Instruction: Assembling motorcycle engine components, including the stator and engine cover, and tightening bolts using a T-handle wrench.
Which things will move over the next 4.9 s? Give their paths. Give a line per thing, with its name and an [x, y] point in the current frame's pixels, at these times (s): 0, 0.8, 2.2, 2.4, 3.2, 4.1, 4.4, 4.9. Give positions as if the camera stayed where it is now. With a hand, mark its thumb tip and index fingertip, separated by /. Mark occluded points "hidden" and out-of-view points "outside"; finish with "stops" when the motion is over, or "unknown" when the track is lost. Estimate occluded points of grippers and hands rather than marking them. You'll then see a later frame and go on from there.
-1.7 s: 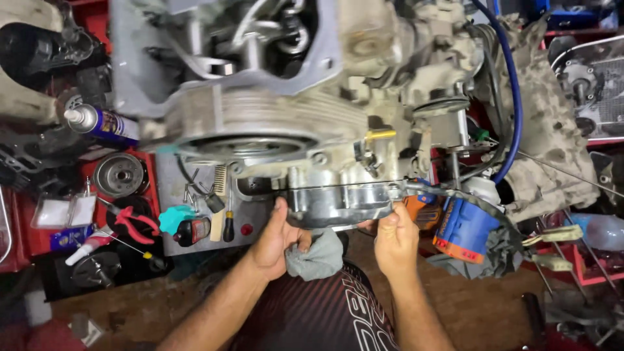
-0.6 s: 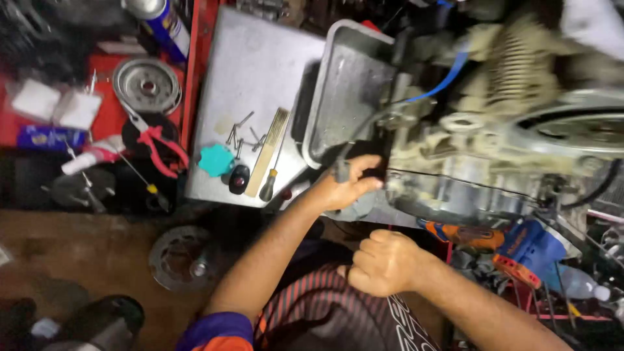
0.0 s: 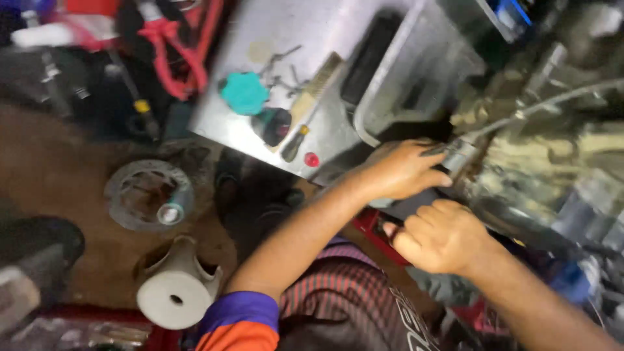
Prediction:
grey cloth rag: [375, 190] hidden [218, 154] [168, 91] [115, 87] stops
bunch of steel bolts: [291, 84] [291, 84] [291, 84] [291, 84] hidden hidden hidden [370, 205]
small bunch of steel bolts: [276, 64] [276, 64] [276, 64] [276, 64] [295, 64] [291, 73] [293, 74] [293, 58]
left hand: [454, 183]/[455, 161] [446, 184]/[453, 163] [228, 177]/[207, 161] [161, 116]/[148, 69] [287, 82]/[286, 48] [283, 67]/[284, 62] [287, 63]/[290, 51] [304, 45]/[316, 19]
right hand: [391, 229]/[422, 245] [476, 311]/[512, 322] [313, 194]/[318, 190] [309, 105]/[318, 94] [303, 77]/[303, 71] [316, 76]/[314, 73] [315, 85]/[312, 84] [366, 205]/[365, 201]

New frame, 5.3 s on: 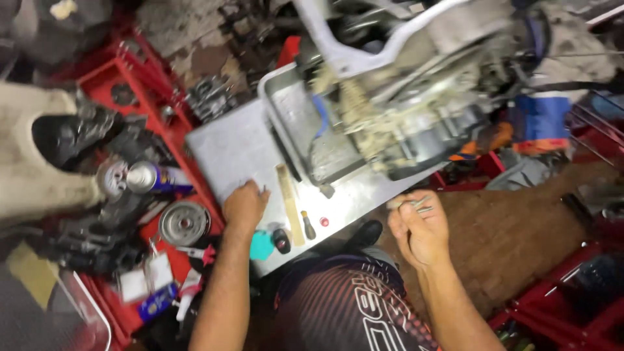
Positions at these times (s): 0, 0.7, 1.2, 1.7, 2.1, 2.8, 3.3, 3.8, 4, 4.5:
bunch of steel bolts: [413, 204] [431, 185] [427, 185] [449, 170] [437, 205] [484, 169] [477, 150] [479, 159] [481, 145] [486, 128]
small bunch of steel bolts: [263, 191] [253, 211] [334, 243] [349, 247] [382, 202] [365, 188] [361, 190] [356, 197] [366, 212] [376, 215]
left hand: [267, 193]/[255, 194] [259, 216]/[260, 217] [342, 249]/[342, 250] [354, 252]/[352, 255] [385, 198]/[387, 199] [371, 186]/[372, 187] [377, 187]/[363, 182] [361, 189]/[366, 190] [365, 197]/[367, 192] [375, 204]/[376, 193]
right hand: [401, 205]/[409, 195] [421, 175]/[434, 179] [412, 170]/[425, 173] [414, 169]/[451, 157] [435, 211]/[434, 192] [466, 171]/[479, 168] [457, 151]/[467, 147] [478, 166]/[475, 147] [475, 155]/[474, 139] [482, 135]/[475, 128]

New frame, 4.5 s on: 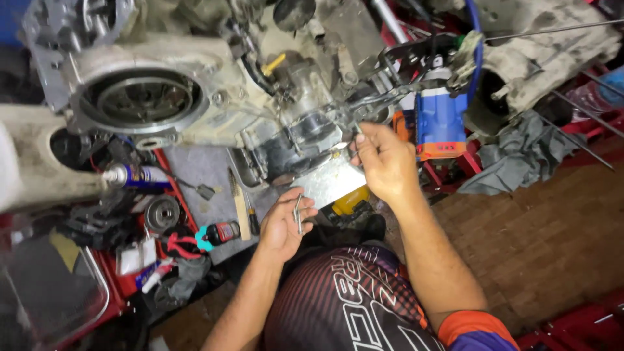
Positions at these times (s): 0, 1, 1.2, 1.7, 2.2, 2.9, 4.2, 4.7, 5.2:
small bunch of steel bolts: [297, 214] [323, 193] [325, 195] [314, 191] [303, 186] [303, 185] [290, 180] hidden hidden
left hand: [295, 202]/[300, 192] [321, 193]/[322, 174] [322, 193]/[319, 174] [314, 190]/[308, 176] [300, 182]/[299, 177] [302, 182]/[299, 180] [295, 181]/[288, 179] [305, 178]/[298, 175] [291, 172]/[294, 173]
right hand: [357, 136]/[355, 129] [328, 206]/[335, 202] [330, 205]/[338, 201] [334, 166]/[335, 160] [332, 156]/[336, 151] [338, 145]/[344, 141] [316, 170]/[322, 171] [321, 169]/[326, 170] [339, 163]/[344, 163]

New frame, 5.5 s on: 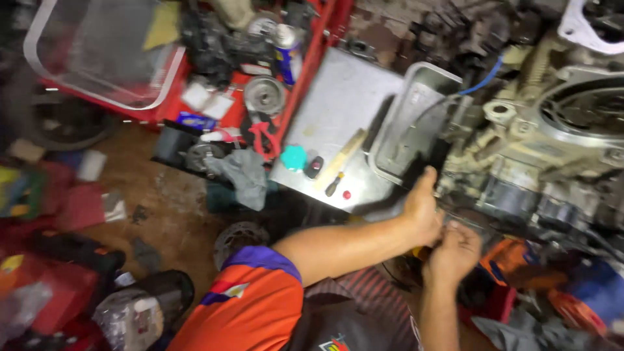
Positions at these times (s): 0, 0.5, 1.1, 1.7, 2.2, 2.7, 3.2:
left hand: [438, 164]/[453, 171] [430, 149]/[451, 164] [432, 165]/[435, 181] [311, 178]/[326, 166] [309, 157]/[325, 153] [442, 319]/[461, 341] outside
right hand: [450, 223]/[451, 224] [437, 216]/[436, 215] [433, 206]/[423, 208] [388, 241]/[388, 240] [388, 303]/[391, 302] outside outside

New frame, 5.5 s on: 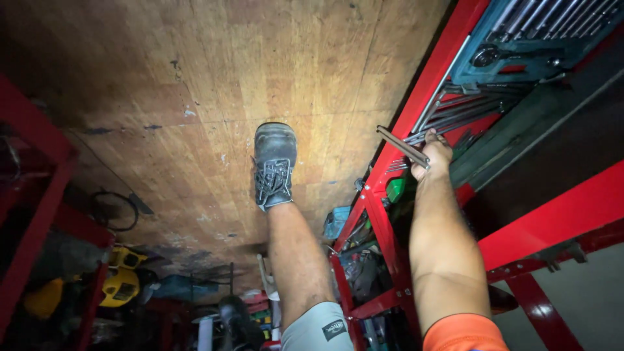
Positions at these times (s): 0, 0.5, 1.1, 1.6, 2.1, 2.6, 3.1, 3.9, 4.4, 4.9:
T-handle wrench: [429, 144] [425, 156] [374, 255] outside outside outside outside outside outside outside
right hand: [430, 131]/[430, 133] [407, 163]/[402, 162] [370, 251]/[368, 247] outside outside outside outside outside outside outside

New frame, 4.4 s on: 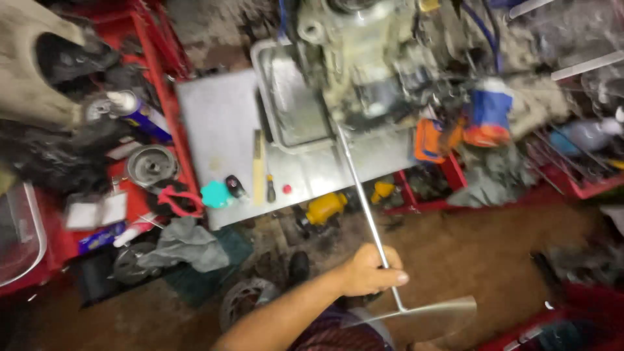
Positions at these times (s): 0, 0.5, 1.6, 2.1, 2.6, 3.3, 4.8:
T-handle wrench: [374, 232] [376, 217] [373, 216] [443, 234] [463, 200] [460, 196] [465, 184]
left hand: [412, 261]/[401, 263] [405, 263]/[396, 260] [404, 256]/[395, 255] [476, 292]/[464, 287] [497, 247]/[486, 246] [503, 249]/[488, 248] [502, 227]/[491, 226]
right hand: [423, 318]/[426, 304] [412, 327]/[417, 313] [408, 298]/[389, 292] [460, 319]/[449, 306] [481, 277]/[483, 267] [469, 308]/[471, 292] [513, 257]/[482, 255]

